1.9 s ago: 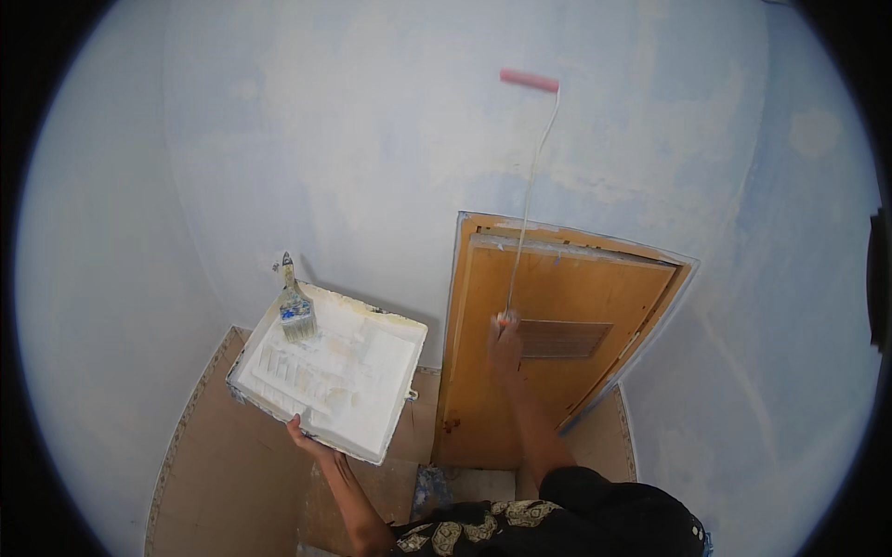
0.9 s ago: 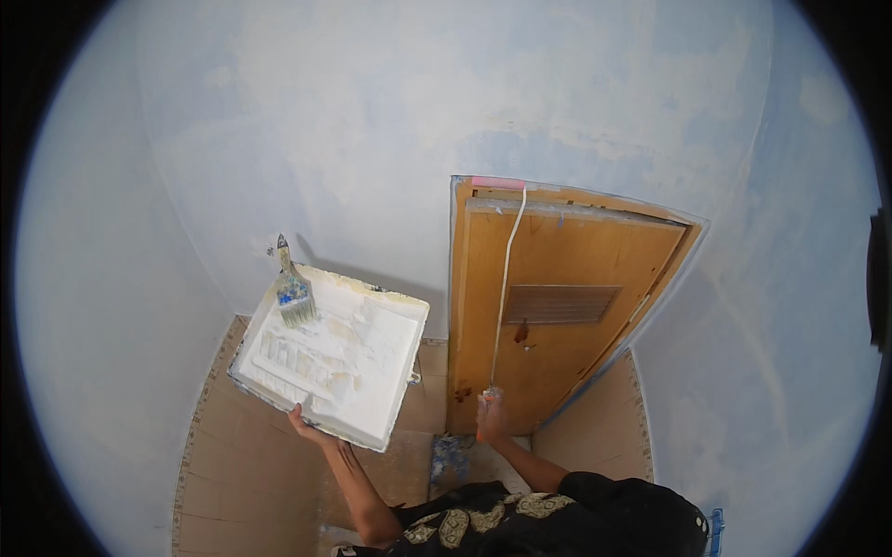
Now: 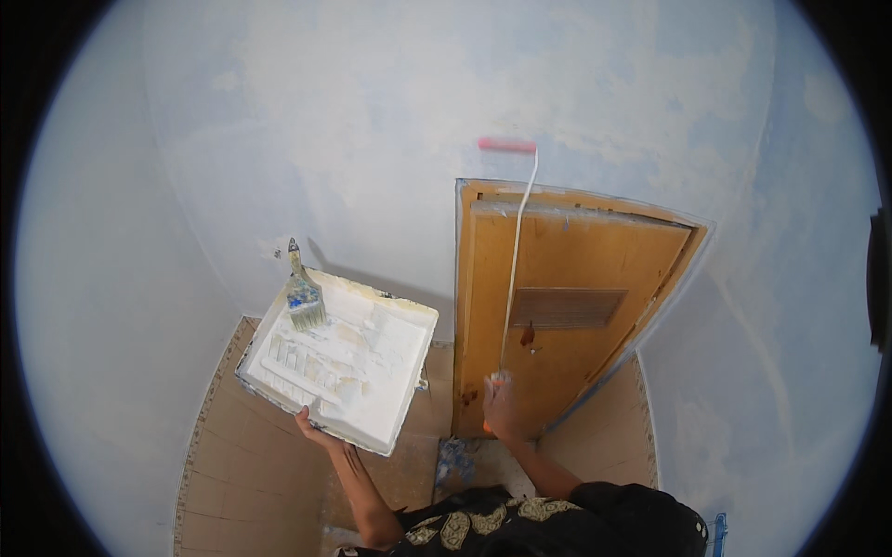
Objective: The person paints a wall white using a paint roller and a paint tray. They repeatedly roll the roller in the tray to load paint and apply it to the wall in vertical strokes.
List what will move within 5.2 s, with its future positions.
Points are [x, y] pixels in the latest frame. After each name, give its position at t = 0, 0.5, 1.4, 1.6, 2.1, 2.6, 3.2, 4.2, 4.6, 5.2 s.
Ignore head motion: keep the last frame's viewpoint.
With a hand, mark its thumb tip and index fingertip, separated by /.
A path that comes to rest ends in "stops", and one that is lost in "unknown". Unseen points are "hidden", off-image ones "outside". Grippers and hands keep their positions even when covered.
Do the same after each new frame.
long-handled pink paint roller: [514, 267] [503, 240] [458, 441] [497, 449] [551, 432] [463, 450] [530, 446] [511, 520] [429, 456] [407, 468]
white paint tray: [341, 359] [332, 368] [323, 384] [332, 376] [342, 379] [325, 389] [337, 372] [318, 442] [311, 380] [310, 394]
paint-stained paintbrush: [302, 290] [290, 299] [278, 322] [291, 317] [301, 316] [287, 331] [294, 306] [261, 372] [265, 310] [263, 320]
left hand: [303, 409]/[306, 387] [295, 415]/[301, 393] [291, 426]/[297, 407] [301, 424]/[309, 402] [312, 424]/[314, 403] [296, 425]/[303, 407] [302, 426]/[310, 402] [285, 500]/[294, 464] [278, 420]/[285, 400] [272, 445]/[282, 416]
right hand: [487, 379]/[501, 372] [479, 361]/[493, 351] [576, 486]/[561, 466] [599, 475]/[582, 458] [641, 436]/[634, 430] [567, 491]/[567, 486] [623, 476]/[611, 460] [613, 536]/[604, 519] [538, 515]/[543, 487] [527, 543]/[527, 523]

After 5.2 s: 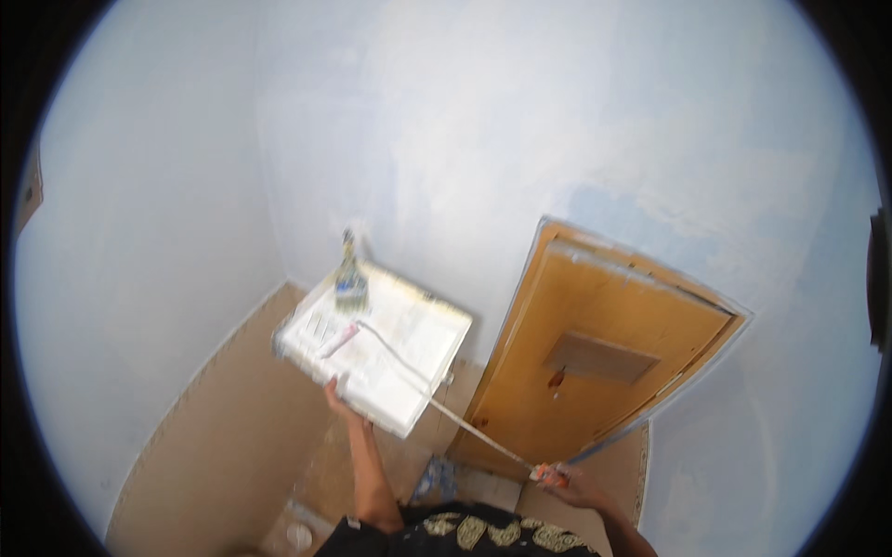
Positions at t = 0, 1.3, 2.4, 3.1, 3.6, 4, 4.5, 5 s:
long-handled pink paint roller: [449, 414] [773, 35] [586, 231] [559, 288] [562, 271] [571, 265] [615, 110] [629, 13]
white paint tray: [375, 345] [351, 379] [398, 311] [409, 307] [409, 312] [410, 313] [388, 324] [372, 335]
paint-stained paintbrush: [350, 277] [324, 319] [375, 250] [387, 248] [388, 252] [390, 252] [364, 259] [344, 268]
left hand: [331, 381]/[340, 363] [319, 416]/[331, 394] [363, 346]/[366, 335] [373, 341]/[372, 332] [375, 342]/[375, 333] [375, 343]/[375, 335] [350, 363]/[354, 347] [328, 376]/[334, 358]
right hand: [542, 487]/[541, 472] [747, 98]/[766, 83] [547, 331]/[563, 319] [520, 383]/[534, 370] [523, 364]/[534, 356] [533, 354]/[546, 342] [579, 205]/[598, 190] [607, 62]/[622, 55]

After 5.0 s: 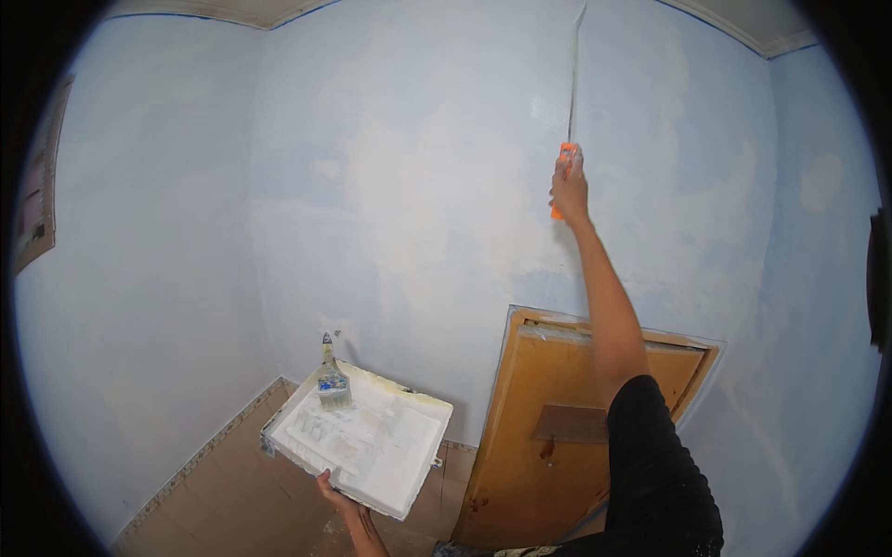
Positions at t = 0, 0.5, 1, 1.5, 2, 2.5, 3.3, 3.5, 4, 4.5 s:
long-handled pink paint roller: [573, 104] [589, 131] [567, 248] [593, 118] [588, 201] [583, 215] [623, 139] [614, 222] [573, 239] [557, 228]
right hand: [555, 160]/[569, 149] [570, 201]/[580, 188] [536, 355]/[552, 337] [584, 163]/[586, 156] [569, 299]/[582, 282] [560, 327]/[565, 312] [611, 214]/[616, 206] [594, 328]/[602, 313] [553, 353]/[560, 338] [545, 344]/[549, 330]

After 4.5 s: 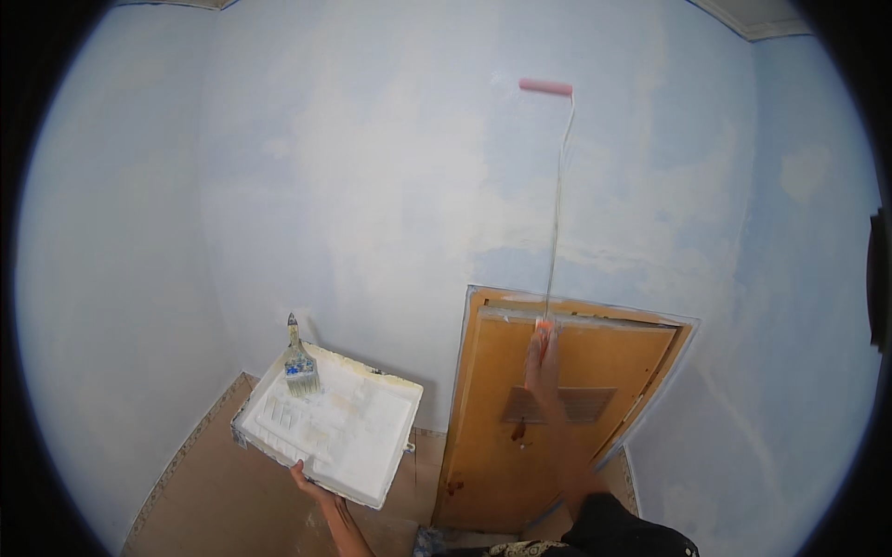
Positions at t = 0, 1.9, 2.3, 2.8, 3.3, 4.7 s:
long-handled pink paint roller: [557, 216] [586, 148] [625, 110] [541, 286] [549, 247] [553, 254]
white paint tray: [332, 423] [339, 432] [346, 434] [337, 431] hidden [340, 436]
paint-stained paintbrush: [298, 361] [308, 372] [316, 370] [307, 368] hidden [310, 375]
right hand: [540, 338]/[544, 323] [569, 232]/[573, 222] [609, 157]/[610, 152] [505, 395]/[519, 381] [517, 357]/[532, 342] [520, 362]/[539, 345]

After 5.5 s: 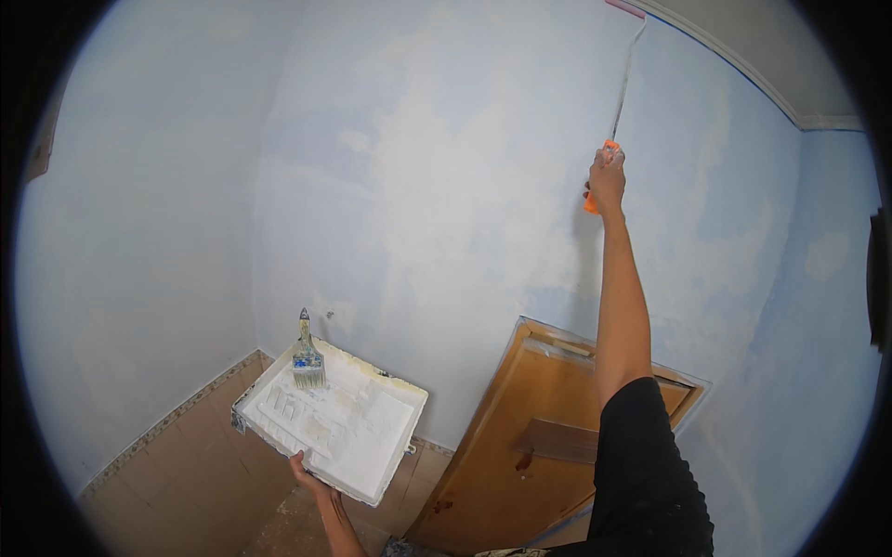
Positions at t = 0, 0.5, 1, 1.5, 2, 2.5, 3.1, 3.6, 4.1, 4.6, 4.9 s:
long-handled pink paint roller: [622, 100] [590, 203] [523, 330] [531, 325] [530, 330] [511, 344] [517, 350] [508, 348] [528, 253] [516, 327] [521, 254]
white paint tray: [333, 419] [335, 420] [354, 407] [367, 399] [373, 399] [376, 389] [380, 389] [387, 384] [375, 390] stops
paint-stained paintbrush: [307, 354] [308, 356] [330, 343] [344, 339] [353, 338] [355, 330] [359, 331] [366, 326] [353, 331] stops
left hand: [298, 455]/[301, 437] [301, 454]/[303, 437] [323, 439]/[322, 425] [334, 431]/[331, 419] [340, 428]/[336, 418] [347, 419]/[342, 410] [350, 417]/[344, 409] [358, 411]/[352, 403] [347, 417]/[342, 410] stops
right hand: [596, 154]/[607, 152] [555, 287]/[565, 279] [492, 420]/[502, 411] [496, 405]/[508, 396] [495, 412]/[505, 403] [482, 429]/[493, 422] [496, 439]/[504, 433] [496, 428]/[503, 421] [503, 337]/[509, 331] [502, 411]/[507, 405] [499, 342]/[506, 336]

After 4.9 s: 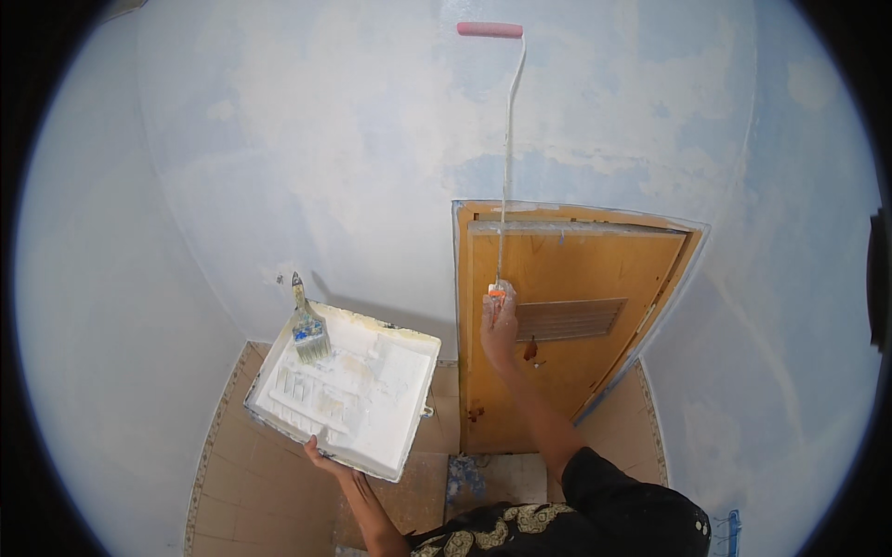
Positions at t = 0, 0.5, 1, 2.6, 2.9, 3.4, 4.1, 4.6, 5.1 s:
long-handled pink paint roller: [506, 167] [521, 290] [521, 291] [518, 186] [542, 66] outside [657, 33] [560, 274] [537, 320]
white paint tray: [347, 390] [371, 363] [367, 372] [360, 387] [340, 403] [321, 440] [339, 429] [351, 403] [378, 390]
paint-stained paintbrush: [307, 324] [333, 305] [330, 309] [319, 324] [298, 336] [274, 380] [291, 366] [308, 338] [339, 325]
left hand: [310, 439]/[314, 417] [342, 410]/[339, 395] [331, 419]/[330, 402] [325, 438]/[325, 417] [306, 457]/[307, 430] [293, 491]/[295, 461] [311, 482]/[310, 455] [313, 455]/[317, 430] [343, 441]/[338, 419]
right hand: [490, 305]/[501, 291] [525, 394]/[530, 386] [520, 392]/[528, 383] [505, 305]/[509, 297] [525, 166]/[536, 164] outside [649, 93]/[648, 96] [554, 392]/[561, 382] [547, 421]/[550, 418]

